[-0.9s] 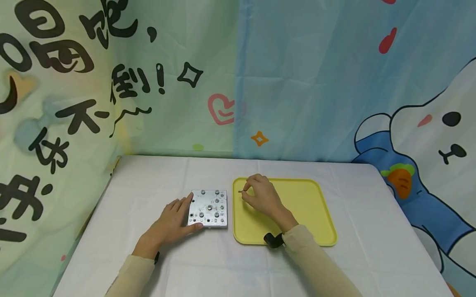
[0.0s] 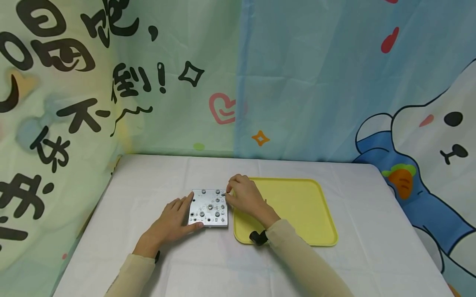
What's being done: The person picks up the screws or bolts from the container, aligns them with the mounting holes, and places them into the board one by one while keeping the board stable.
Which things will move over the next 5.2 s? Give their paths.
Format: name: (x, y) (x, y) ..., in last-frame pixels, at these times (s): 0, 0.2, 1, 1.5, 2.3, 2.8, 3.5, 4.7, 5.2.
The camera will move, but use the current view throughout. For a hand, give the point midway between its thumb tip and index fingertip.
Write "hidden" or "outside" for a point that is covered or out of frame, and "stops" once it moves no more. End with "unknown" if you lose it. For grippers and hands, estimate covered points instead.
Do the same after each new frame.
small metal screw: (266, 201) (266, 201) (266, 201) (265, 201) (265, 201) (266, 201) (265, 203) (217, 212) (211, 218)
right hand: (244, 191) (243, 191) (245, 190) (271, 192) (281, 201) (282, 201) (281, 201) (238, 207) (233, 212)

